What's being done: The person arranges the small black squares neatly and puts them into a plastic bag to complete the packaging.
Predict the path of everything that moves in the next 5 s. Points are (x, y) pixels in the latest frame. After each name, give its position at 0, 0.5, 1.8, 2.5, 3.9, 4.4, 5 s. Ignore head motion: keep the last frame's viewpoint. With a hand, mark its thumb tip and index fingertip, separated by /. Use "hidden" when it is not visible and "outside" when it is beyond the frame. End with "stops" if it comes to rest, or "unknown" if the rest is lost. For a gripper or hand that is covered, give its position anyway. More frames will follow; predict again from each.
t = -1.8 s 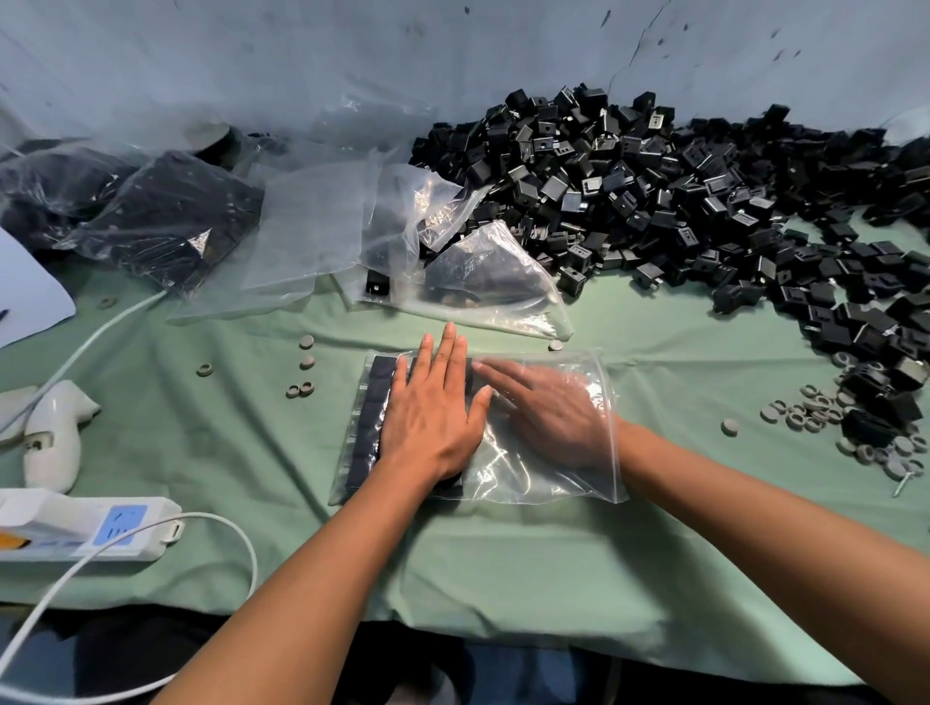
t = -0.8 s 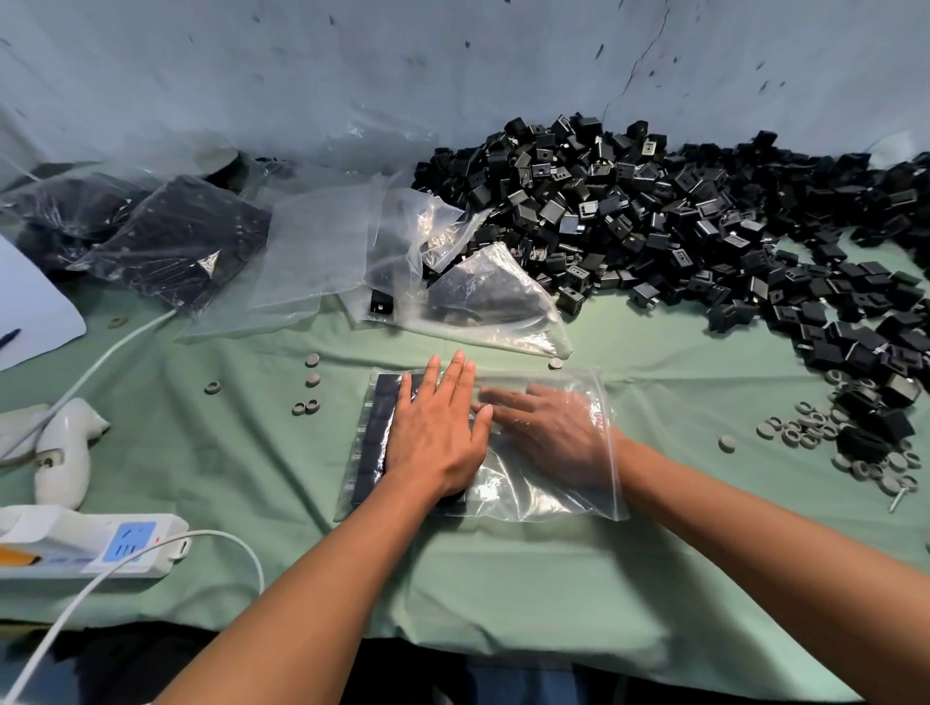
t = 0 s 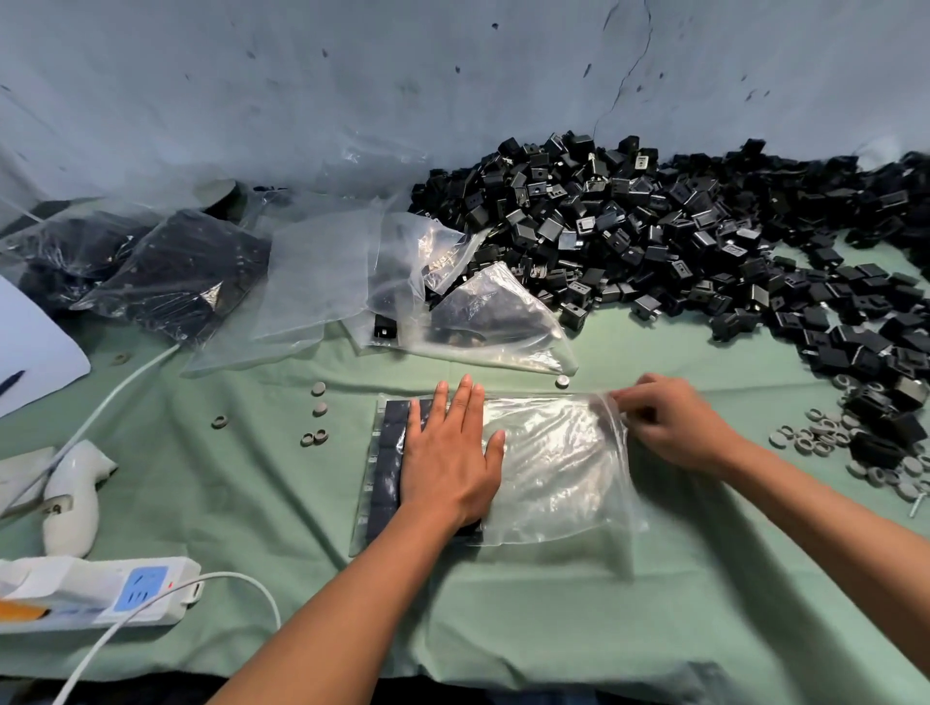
small black square block: hidden hidden (535, 487) (518, 510) (515, 515) (511, 517) (506, 519)
left hand: (499, 429)/(476, 380) (496, 427)/(475, 378) (494, 425)/(475, 380) (497, 425)/(476, 383) (493, 425)/(476, 383) (489, 408)/(466, 373) (498, 423)/(470, 384)
right hand: (629, 422)/(600, 411) (592, 337)/(558, 313) (535, 483)/(537, 478) (523, 504)/(499, 494) (519, 514)/(525, 501) (525, 510)/(518, 497) (517, 514)/(500, 504)

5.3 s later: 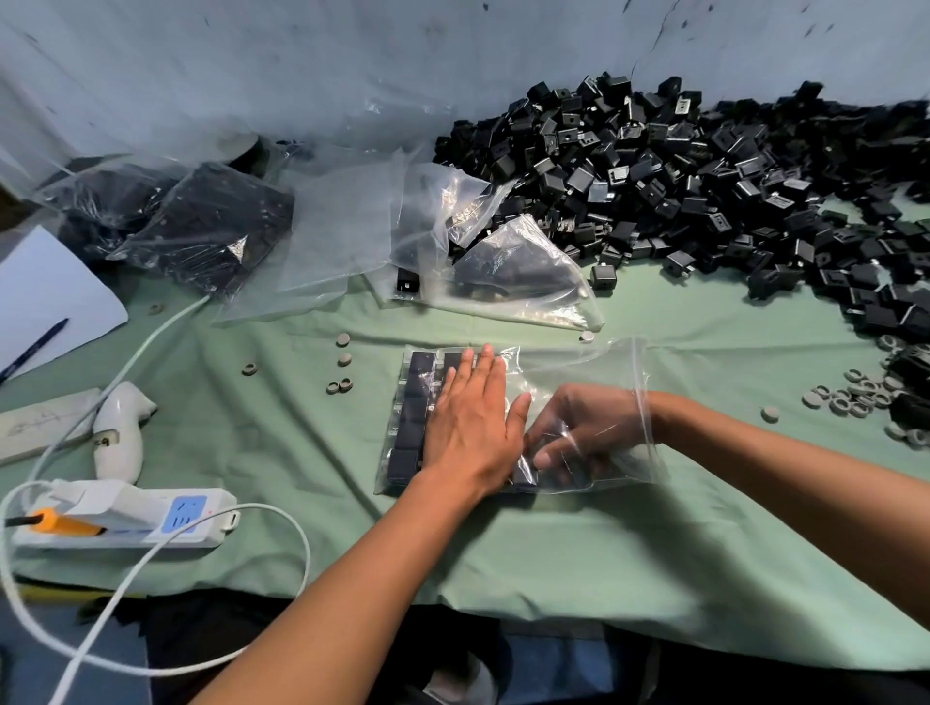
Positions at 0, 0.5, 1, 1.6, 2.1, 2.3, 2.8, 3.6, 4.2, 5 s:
small black square block: (603, 278) (603, 278) (596, 281) (673, 390) (562, 427) (551, 435) (542, 438) (537, 440) (534, 445) hidden
right hand: (532, 459)/(529, 467) (598, 440)/(593, 451) (601, 296)/(580, 281) (669, 405)/(659, 376) (569, 447)/(550, 420) (547, 431)/(535, 423) (534, 426)/(544, 433) (531, 437)/(535, 435) (537, 433)/(533, 433) (631, 399)/(639, 421)

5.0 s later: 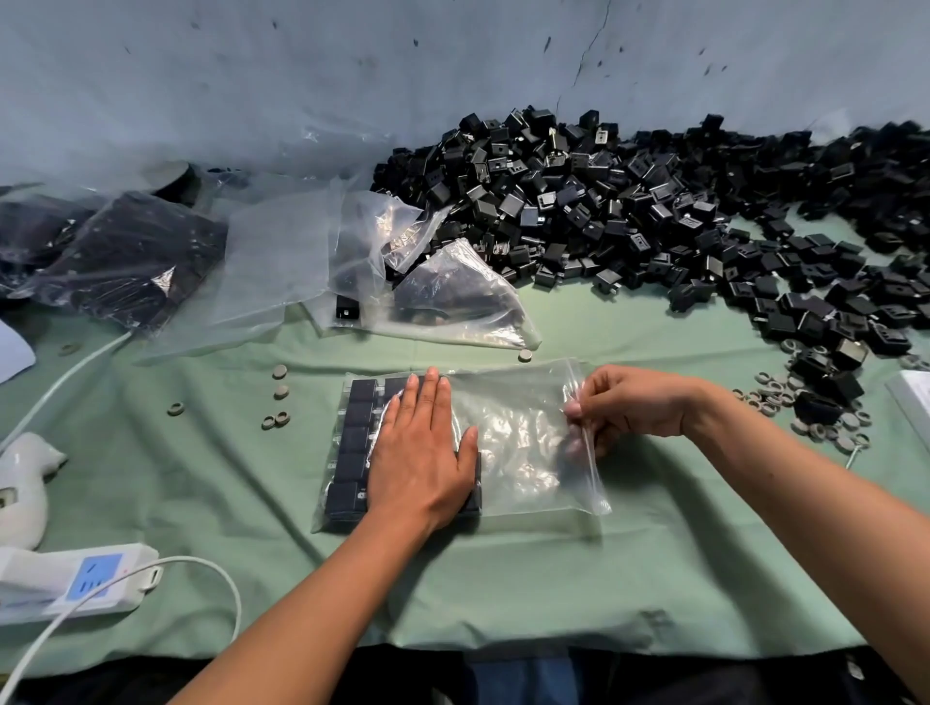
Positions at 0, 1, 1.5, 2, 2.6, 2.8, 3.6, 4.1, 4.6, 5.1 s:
small black square block: (607, 282) (600, 304) (600, 420) (526, 454) (494, 436) (486, 435) (474, 439) (469, 437) stops
small black square block: (682, 298) (682, 298) (682, 298) (682, 298) (682, 298) (682, 298) (682, 298) (682, 298) (682, 298) (654, 332)
right hand: (564, 414)/(574, 435) (593, 314)/(597, 305) (578, 440)/(557, 414) (527, 430)/(528, 406) (491, 426)/(487, 416) (488, 434)/(483, 413) (473, 425)/(461, 420) (488, 454)/(466, 425) (572, 391)/(566, 393) (646, 333)/(651, 325)

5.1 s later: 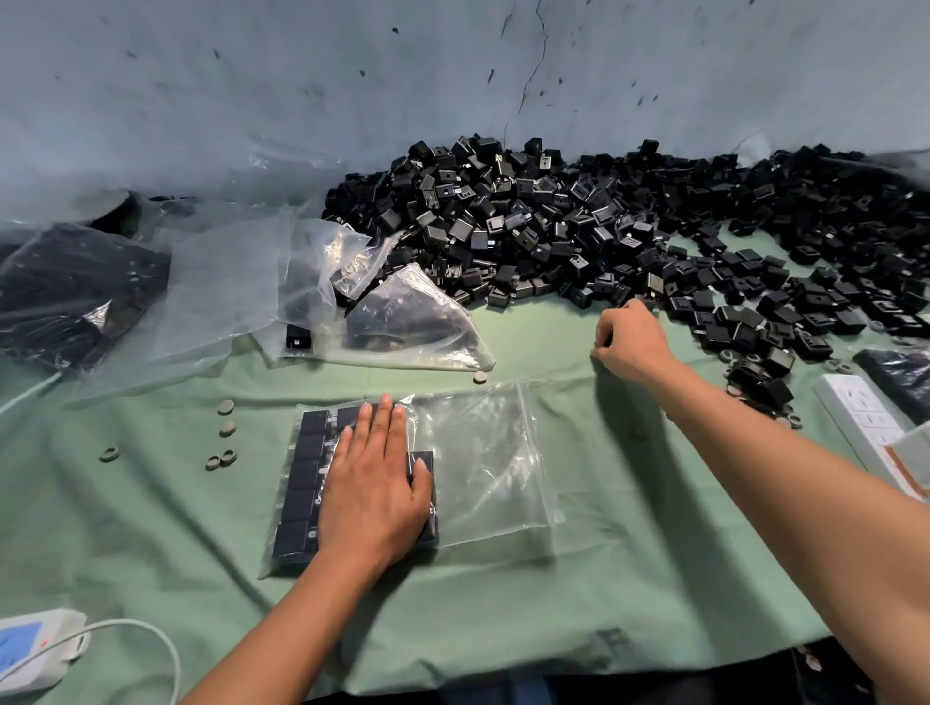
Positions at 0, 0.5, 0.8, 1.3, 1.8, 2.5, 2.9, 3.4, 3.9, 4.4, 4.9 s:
small black square block: (602, 349) (491, 453) (451, 437) (470, 448) (447, 452) (426, 439) (415, 441) stops
small black square block: hidden hidden hidden hidden hidden hidden hidden hidden hidden (543, 383) (479, 435)
left hand: (418, 456)/(396, 400) (418, 454)/(396, 399) (419, 454)/(395, 399) (418, 454)/(395, 399) (417, 455)/(395, 398) (418, 456)/(396, 400) (421, 453)/(402, 398) (419, 453)/(407, 399) (420, 454)/(401, 406) (420, 455)/(413, 420) (422, 457)/(411, 417)
right hand: (595, 350)/(599, 342) (502, 465)/(482, 453) (445, 444)/(459, 437) (455, 445)/(490, 431) (452, 444)/(442, 439) (432, 433)/(440, 433) (412, 435)/(411, 431) (480, 426)/(478, 433) (530, 309)/(500, 277) (534, 385)/(533, 383) (481, 450)/(479, 437)

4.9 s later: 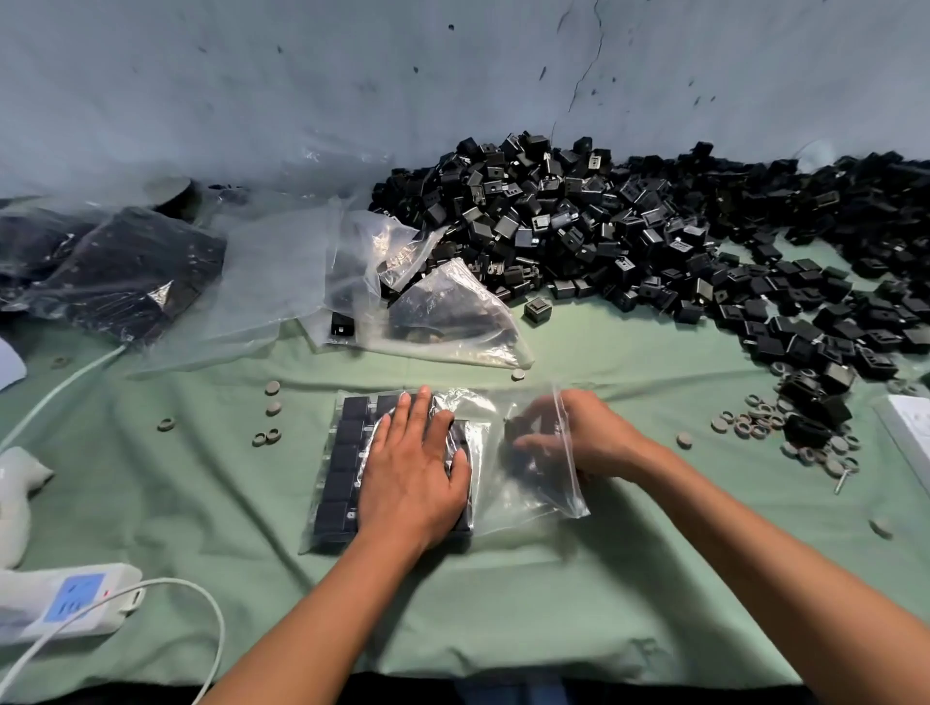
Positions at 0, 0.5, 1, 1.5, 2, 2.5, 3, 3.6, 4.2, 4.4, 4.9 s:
small black square block: (517, 432) (490, 415) (475, 409) (461, 407) (458, 407) (454, 405) (454, 405) (454, 405) (454, 405) (452, 404) hidden
left hand: (461, 449)/(450, 409) (460, 448)/(450, 410) (460, 449)/(450, 409) (460, 448)/(448, 394) (461, 446)/(450, 391) (462, 435)/(436, 385) (391, 426)/(376, 384) (411, 434)/(409, 417) (421, 419)/(407, 406) (431, 417)/(423, 381) (487, 425)/(465, 376)
right hand: (519, 447)/(517, 433) (483, 431)/(493, 426) (481, 415)/(477, 390) (471, 406)/(463, 402) (479, 387)/(470, 391) (483, 406)/(471, 413) (482, 418)/(482, 426) (476, 421)/(476, 426) (477, 416)/(474, 419) (481, 407)/(463, 399) (485, 423)/(467, 413)

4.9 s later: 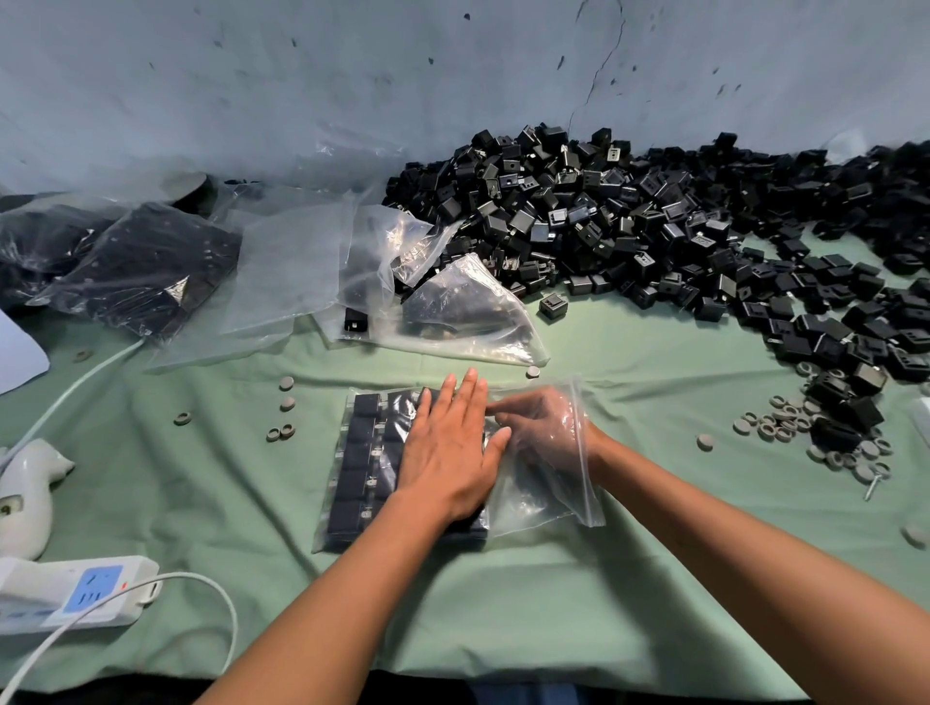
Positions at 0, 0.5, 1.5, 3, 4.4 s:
small black square block: (554, 307) (554, 307) (562, 468) (509, 505) (517, 510)
right hand: (500, 422)/(481, 411) (603, 329)/(584, 318) (555, 454)/(541, 456) (506, 503)/(519, 494) (587, 302)/(578, 288)

